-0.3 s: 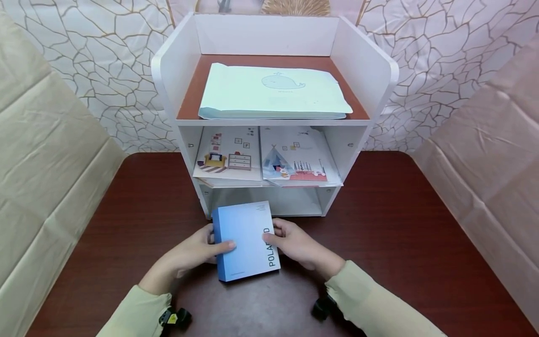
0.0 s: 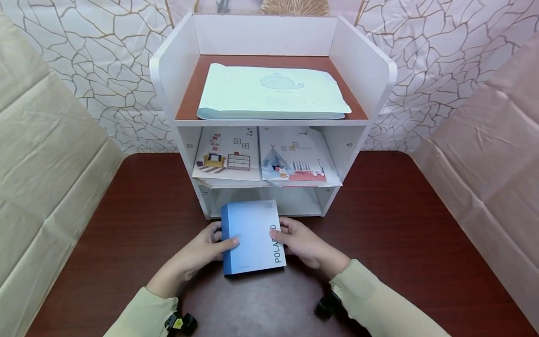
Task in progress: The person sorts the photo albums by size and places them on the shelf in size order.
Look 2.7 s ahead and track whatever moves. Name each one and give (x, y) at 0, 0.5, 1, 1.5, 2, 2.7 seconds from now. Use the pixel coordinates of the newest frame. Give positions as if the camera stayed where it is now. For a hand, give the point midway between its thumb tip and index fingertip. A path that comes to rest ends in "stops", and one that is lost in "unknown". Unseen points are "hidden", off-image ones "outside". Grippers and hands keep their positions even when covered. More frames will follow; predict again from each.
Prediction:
blue Polaroid photo album: (253, 237) (258, 228) (258, 229) (252, 220) (243, 213) (237, 205)
left hand: (241, 230) (246, 234) (246, 235) (237, 230) (228, 224) (225, 218)
right hand: (274, 226) (278, 222) (278, 225) (269, 236) (262, 230) (257, 224)

